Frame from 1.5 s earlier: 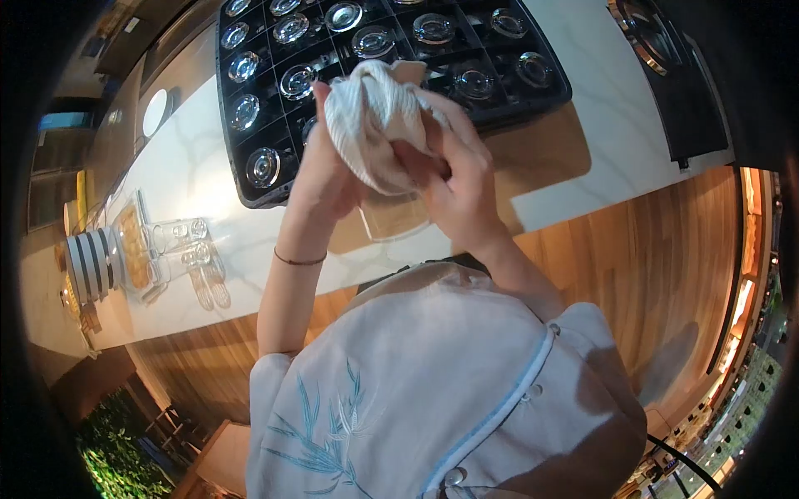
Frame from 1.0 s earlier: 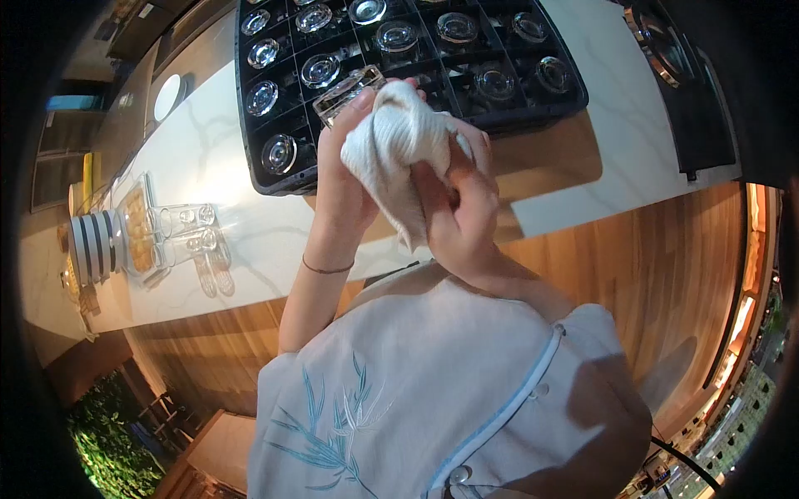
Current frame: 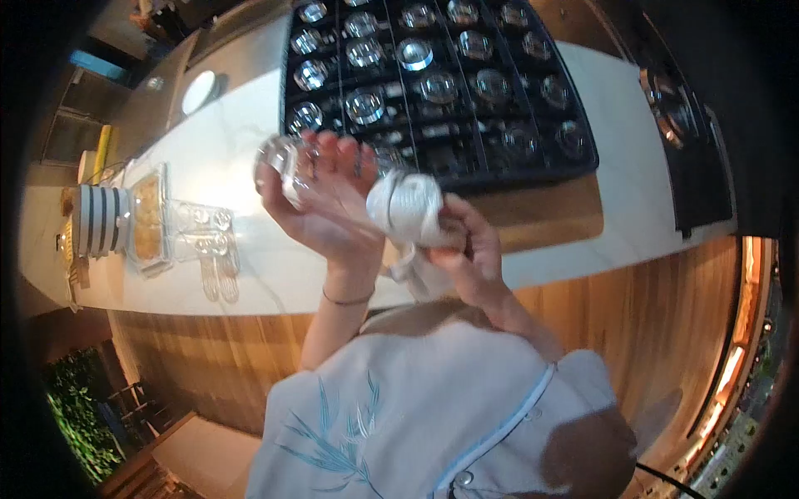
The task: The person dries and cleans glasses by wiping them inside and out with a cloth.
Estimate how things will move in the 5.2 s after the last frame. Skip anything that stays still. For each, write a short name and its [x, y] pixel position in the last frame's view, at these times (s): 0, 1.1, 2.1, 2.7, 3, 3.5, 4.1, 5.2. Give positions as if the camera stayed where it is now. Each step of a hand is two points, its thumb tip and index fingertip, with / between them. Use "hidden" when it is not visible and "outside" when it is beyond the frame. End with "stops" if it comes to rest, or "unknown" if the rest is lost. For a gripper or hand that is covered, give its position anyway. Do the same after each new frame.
white cloth: [409, 215] [443, 291] [390, 249] [398, 272] [381, 245] [402, 272] [382, 257] [360, 202]
tall clear drinking glass: [331, 185] [293, 338] [310, 274] [337, 294] [318, 264] [267, 298] [297, 298] [323, 210]
left hand: [261, 178]/[311, 137] [260, 365]/[300, 245] [245, 328]/[262, 205] [217, 327]/[268, 216] [240, 288]/[263, 205] [216, 320]/[261, 212] [252, 323]/[263, 226] [251, 203]/[289, 157]
right hand: [434, 252]/[422, 209] [421, 259]/[387, 253] [415, 250]/[400, 234] [449, 246]/[403, 256] [422, 251]/[417, 239] [452, 212]/[424, 239] [420, 259]/[407, 246] [400, 230]/[401, 211]

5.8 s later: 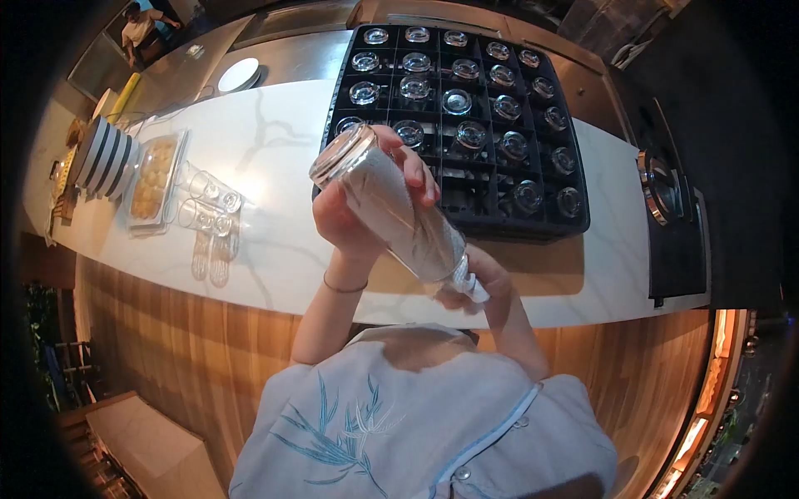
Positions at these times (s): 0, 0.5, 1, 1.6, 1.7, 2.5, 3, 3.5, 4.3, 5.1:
white cloth: [406, 222] [406, 206] [423, 221] [555, 203] [532, 190] [452, 204] [439, 209] [451, 285] [469, 223] [492, 224]
tall clear drinking glass: [390, 207] [392, 201] [390, 199] [380, 195] [398, 202] [383, 202] [387, 207] [373, 197] [440, 214] [453, 267]
left hand: [324, 190]/[391, 142] [335, 163]/[384, 149] [342, 151]/[387, 149] [325, 157]/[375, 138] [352, 159]/[396, 137] [310, 188]/[350, 148] [298, 223]/[345, 154] [300, 176]/[360, 132] [398, 196]/[439, 183] [431, 195]/[463, 205]
right hand: [462, 246]/[434, 263] [436, 246]/[448, 224] [469, 264]/[481, 252] [577, 223]/[596, 206] [523, 243]/[556, 200] [495, 187]/[455, 163] [426, 218]/[450, 173] [463, 245]/[437, 233] [438, 257]/[497, 169] [469, 263]/[505, 203]

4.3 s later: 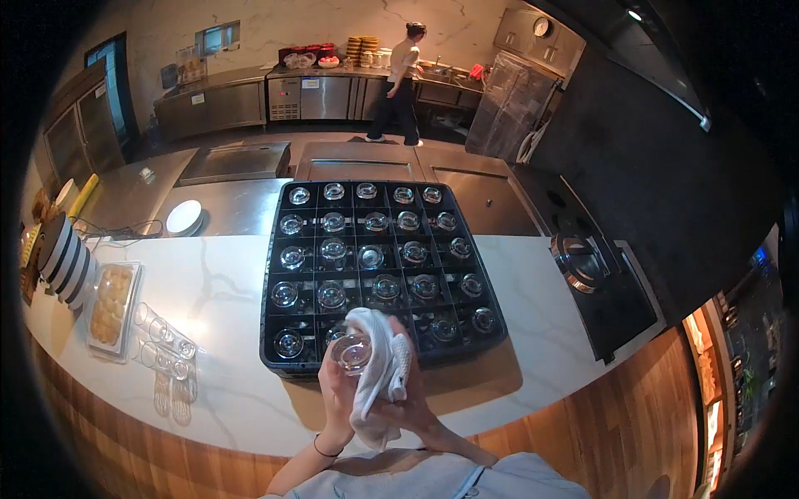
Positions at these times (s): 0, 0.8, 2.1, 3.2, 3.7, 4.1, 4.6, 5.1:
white cloth: [381, 372] [394, 372] [397, 372] [370, 378] [454, 404] [460, 401] [460, 398] [455, 387]
tall clear drinking glass: [358, 368] [379, 403] [393, 415] [346, 326] [351, 318] [388, 309] [392, 328] [394, 332]
left hand: [324, 362]/[356, 343] [350, 354]/[379, 355] [401, 417]/[402, 404] [308, 302]/[342, 298] [314, 267]/[358, 277] [410, 319]/[389, 290] [400, 341]/[394, 314] [408, 341]/[399, 314]
right hand: [362, 400]/[396, 327] [384, 401]/[399, 356] [403, 351]/[384, 359] [387, 412]/[395, 388] [480, 385]/[469, 379] [486, 382]/[476, 375] [488, 379]/[474, 372] [486, 374]/[468, 362]

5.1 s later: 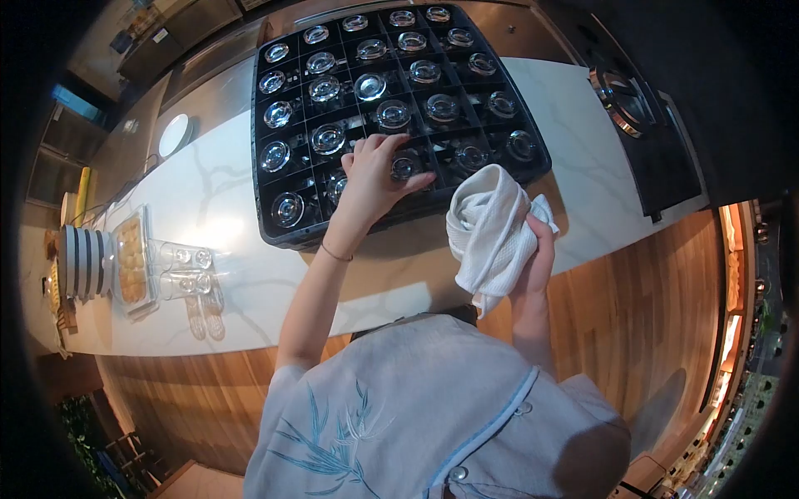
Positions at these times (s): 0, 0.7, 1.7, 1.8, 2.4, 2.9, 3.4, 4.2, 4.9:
white cloth: [492, 233] [498, 248] [646, 441] [637, 449] [613, 433] [556, 243] [470, 165] [353, 214] [393, 197]
tall clear drinking glass: [471, 156] [471, 156] [477, 148] [479, 147] [470, 120] [472, 164] [453, 238] [360, 262] [387, 291]
left hand: [424, 175]/[409, 142] [513, 209]/[511, 179] [479, 173]/[457, 147] [481, 172]/[458, 148] [483, 146]/[465, 127] [469, 118]/[491, 152] [479, 237]/[482, 215] [313, 206]/[309, 186] [380, 259]/[418, 247]
right hand: [532, 215]/[507, 200] [485, 263]/[488, 208] unknown

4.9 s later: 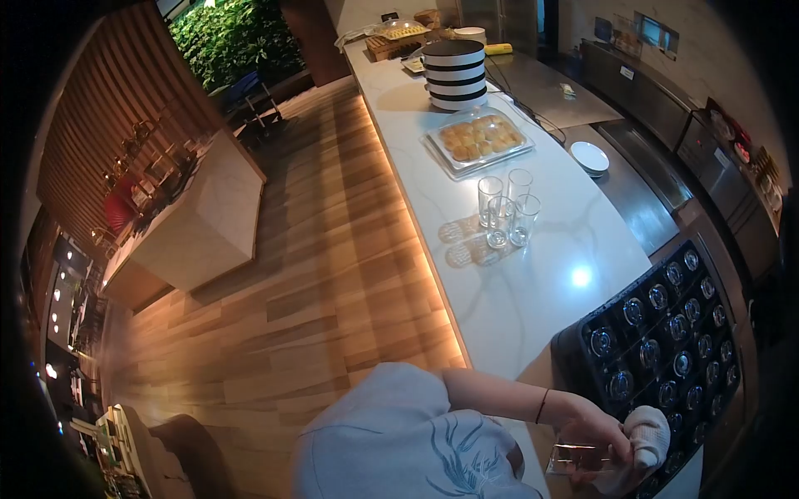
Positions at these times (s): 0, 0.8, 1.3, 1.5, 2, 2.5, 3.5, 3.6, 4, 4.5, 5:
white cloth: [644, 440] [632, 477] [623, 425] [619, 422] [632, 429] [603, 430] [610, 435] [612, 431] [627, 417] [614, 423] [628, 407]
tall clear drinking glass: [589, 457] [637, 403] [644, 381] [646, 377] [646, 404] [649, 400] [645, 406] [644, 402] [653, 409] [656, 414] [653, 404]
left hand: [626, 455]/[618, 465] [643, 388]/[650, 398] [641, 349]/[659, 352] [643, 339]/[665, 353] [647, 374]/[673, 385] [650, 353]/[682, 368] [634, 353]/[677, 383] [630, 352]/[676, 380] [642, 397]/[674, 379] [623, 392]/[687, 387] [644, 371]/[670, 390]
right hand: [634, 434]/[666, 434] [633, 457]/[660, 464] [608, 445]/[633, 424] [600, 439]/[616, 426] [635, 431]/[672, 434] [607, 455]/[600, 429] [603, 472]/[598, 450] [604, 473]/[600, 451] [604, 445]/[618, 444] [612, 450]/[597, 432] [613, 455]/[620, 441]

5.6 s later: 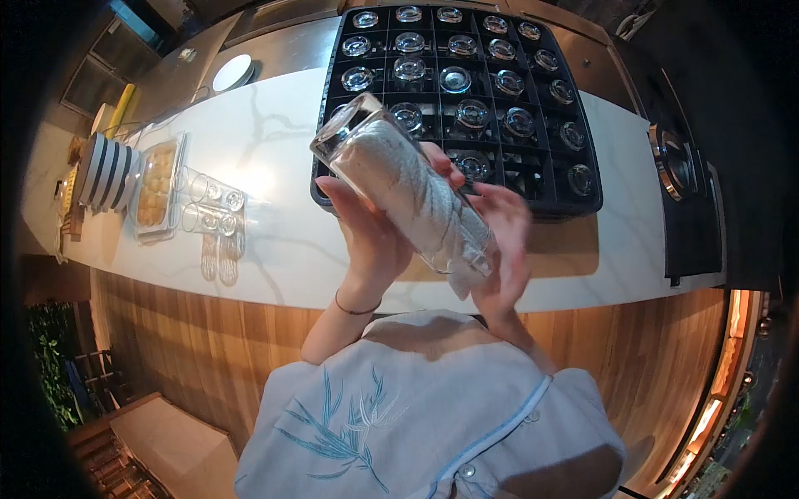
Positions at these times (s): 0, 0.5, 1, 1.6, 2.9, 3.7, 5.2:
white cloth: [415, 202] [429, 207] [401, 188] [445, 188] [537, 170] [467, 158] [533, 119]
tall clear drinking glass: [403, 187] [416, 184] [377, 173] [400, 160] [405, 114] [423, 211] [466, 217]
left hand: [298, 189]/[407, 125] [353, 201]/[400, 117] [301, 146]/[358, 117] [350, 159]/[408, 137] [355, 78]/[401, 64] [486, 243]/[443, 151] [383, 138]/[503, 153]
right hand: [503, 249]/[489, 205] [470, 225]/[444, 211] [449, 240]/[461, 224] [429, 269]/[455, 201] [582, 164]/[562, 135] [507, 132]/[460, 124] [545, 116]/[538, 96]

